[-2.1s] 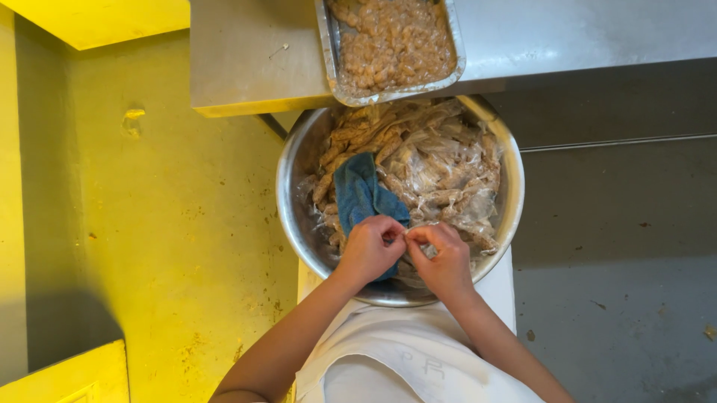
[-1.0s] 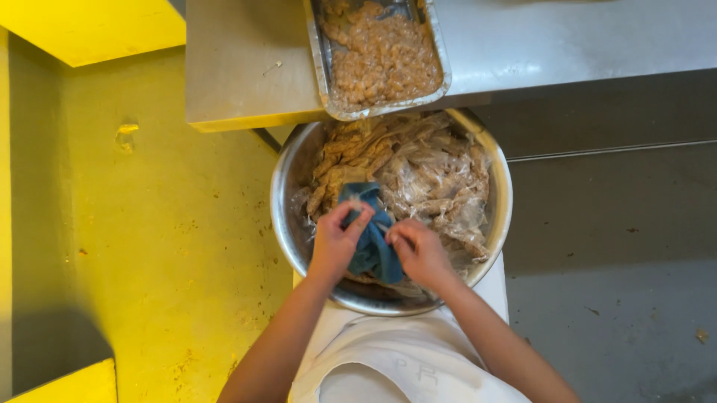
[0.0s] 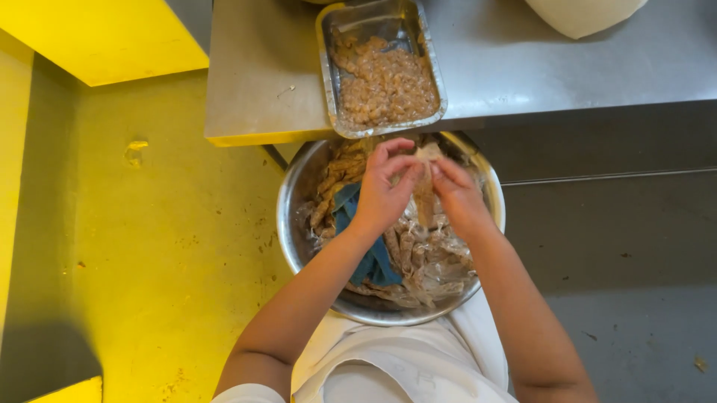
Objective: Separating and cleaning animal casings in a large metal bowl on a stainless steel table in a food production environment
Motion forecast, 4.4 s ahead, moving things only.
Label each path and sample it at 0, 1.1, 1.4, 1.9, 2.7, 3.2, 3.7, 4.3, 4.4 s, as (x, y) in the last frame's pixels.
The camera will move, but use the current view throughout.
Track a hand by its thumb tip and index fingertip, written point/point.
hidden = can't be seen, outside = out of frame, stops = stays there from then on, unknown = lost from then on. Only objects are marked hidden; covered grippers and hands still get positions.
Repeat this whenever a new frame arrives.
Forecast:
filled sausage casing: (425, 188) (415, 230) (424, 225) (481, 202) (399, 220) (409, 236) (403, 242) (402, 236) (403, 234)
left hand: (422, 168)/(421, 167) (409, 227)/(417, 210) (417, 238)/(414, 230) (347, 122)/(360, 112) (393, 215)/(393, 212) (404, 240)/(405, 235) (396, 242)/(397, 237) (395, 237)/(398, 234) (398, 233)/(399, 230)
right hand: (432, 168)/(424, 159) (413, 226)/(409, 236) (421, 232)/(420, 242) (494, 218)/(479, 229) (413, 206)/(408, 206) (414, 237)/(411, 236) (405, 242)/(411, 233) (405, 240)/(399, 236) (400, 238)/(394, 236)

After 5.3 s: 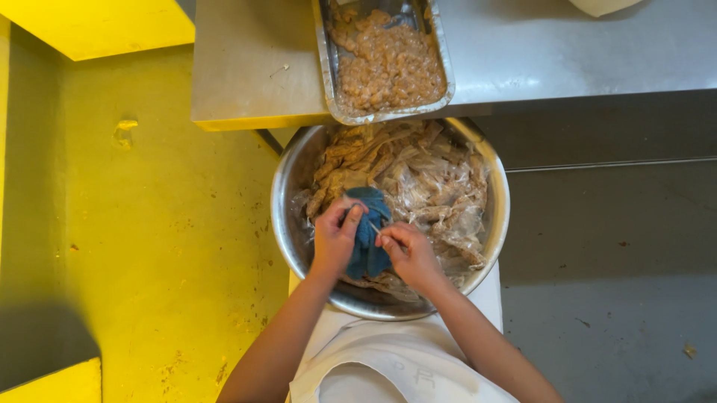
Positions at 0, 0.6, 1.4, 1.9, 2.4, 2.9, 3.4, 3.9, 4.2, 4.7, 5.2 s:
blue cloth: (369, 233) (340, 219) stops
filled sausage casing: hidden hidden (403, 212) (416, 203) (441, 209) (441, 191) (453, 196) (418, 205) (405, 219) (409, 224) (396, 234)
left hand: (360, 204)/(365, 211) (354, 78)/(348, 21) (383, 146)/(389, 155) (408, 217)/(420, 194) (419, 208)/(418, 196) (343, 168)/(345, 132) (382, 204)/(389, 211) (429, 223)/(436, 226) (404, 213)/(406, 221) (403, 231)/(401, 229) (393, 241)/(393, 239)
right hand: (382, 238)/(376, 244) (411, 155)/(402, 161) (408, 210)/(398, 215) (404, 203)/(395, 211) (451, 218)/(445, 224) (452, 205)/(450, 207) (460, 173)/(452, 182) (446, 190)/(440, 195) (401, 229)/(402, 222) (412, 221)/(414, 210) (403, 238)/(395, 232)

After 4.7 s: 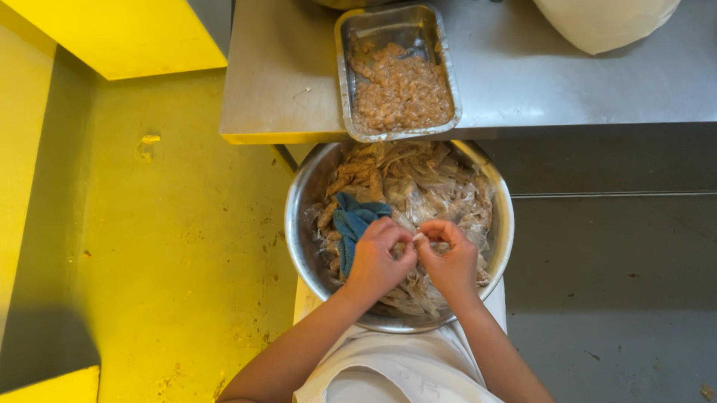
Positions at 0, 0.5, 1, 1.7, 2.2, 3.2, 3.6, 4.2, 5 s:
blue cloth: (354, 223) (354, 223) (372, 238) (393, 267) (391, 268) (413, 260) stops
filled sausage casing: (418, 238) (405, 249) (416, 251) (405, 243) (394, 265) hidden hidden hidden hidden
left hand: (411, 245)/(410, 243) (402, 255)/(402, 253) (387, 251)/(381, 249) (393, 271)/(389, 263) (383, 238)/(391, 252) (452, 237)/(462, 222) (459, 231)/(468, 218) (467, 270)/(465, 274) (423, 246)/(405, 238)
right hand: (421, 236)/(422, 226) (411, 253)/(404, 246) (423, 247)/(414, 248) (414, 252)/(407, 259) (403, 269)/(402, 275) unknown

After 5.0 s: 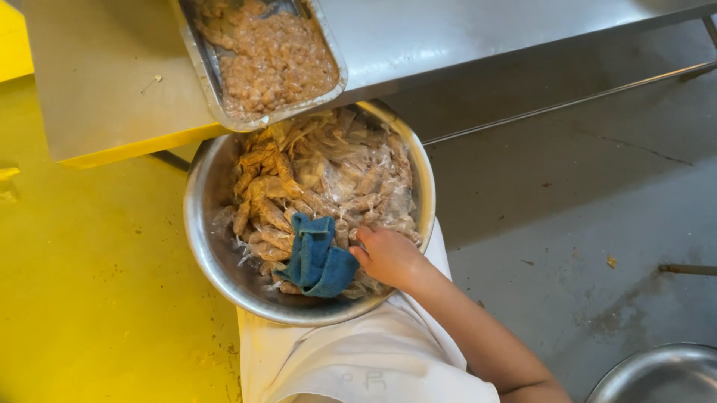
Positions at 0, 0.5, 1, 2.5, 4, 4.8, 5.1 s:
left hand: (324, 257)/(304, 250) (303, 201)/(276, 201) (340, 252)/(358, 243) (340, 235)/(332, 223) (170, 134)/(152, 107) (158, 97)/(170, 98) (297, 198)/(294, 196)
right hand: (353, 251)/(361, 243) (359, 252)/(364, 244) (348, 192)/(329, 208) (374, 243)/(368, 249) (358, 222)/(357, 222) (357, 215)/(354, 213) (357, 224)/(356, 220)

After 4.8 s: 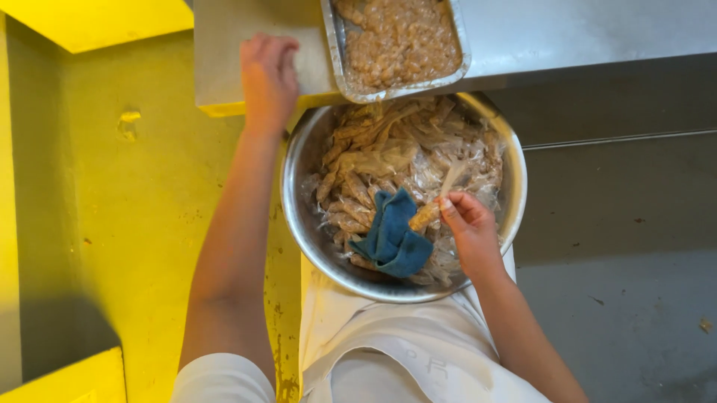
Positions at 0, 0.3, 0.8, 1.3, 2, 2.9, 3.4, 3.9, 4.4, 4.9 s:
blue cloth: (392, 235) (392, 235) (392, 235) (392, 235) (392, 235) (412, 241) (421, 251) stops
filled sausage casing: (429, 213) (429, 212) (426, 236) (422, 232) (430, 241) (433, 232) hidden hidden hidden hidden
filled sausage casing: hidden hidden hidden hidden hidden hidden hidden hidden (441, 182) (438, 227)
left hand: (294, 61)/(303, 62) (395, 172)/(394, 170) (420, 237)/(417, 234) (421, 233)/(424, 234) (424, 224)/(425, 224) (421, 214)/(407, 186) (435, 118)/(438, 84) (410, 170)/(415, 146) (437, 136)/(448, 135) (429, 167)/(440, 173)
right hand: (444, 203)/(441, 201) (440, 212)/(440, 208) (429, 236)/(433, 228) (422, 241)/(415, 243) (429, 234)/(417, 241) (432, 219)/(423, 221) (455, 146)/(449, 145) (442, 157)/(440, 161) (440, 172)/(430, 178) (441, 211)/(435, 217)

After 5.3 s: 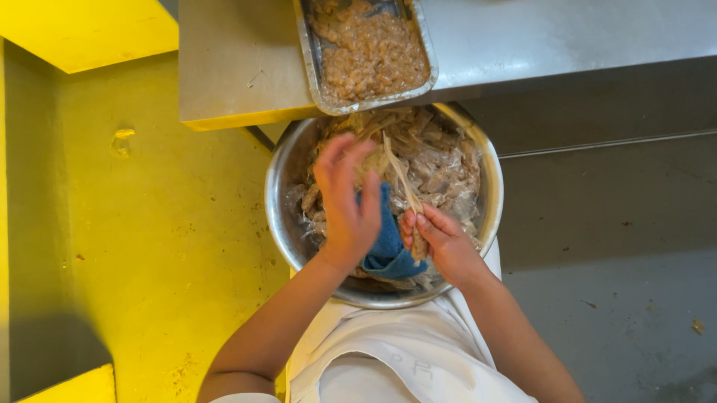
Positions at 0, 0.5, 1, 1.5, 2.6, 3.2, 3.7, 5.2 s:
blue cloth: (389, 241) (389, 241) (389, 241) (389, 241) (389, 241) (379, 239) (370, 244) (376, 260)
filled sausage casing: (417, 224) (429, 208) (460, 205) (393, 191) (402, 235) (411, 239) (380, 232) hidden
left hand: (382, 175)/(394, 160) (423, 222)/(417, 208) (315, 128)/(335, 80) (398, 210)/(399, 215) (401, 239)/(401, 232) (380, 208)/(379, 199) (372, 212)/(378, 217) (378, 142)/(384, 139)
right hand: (418, 215)/(410, 221) (430, 214)/(426, 220) (465, 208)/(454, 219) (412, 187)/(406, 189) (405, 240)/(407, 234) (410, 224)/(403, 222) (388, 241)/(384, 244) (411, 201)/(402, 209)

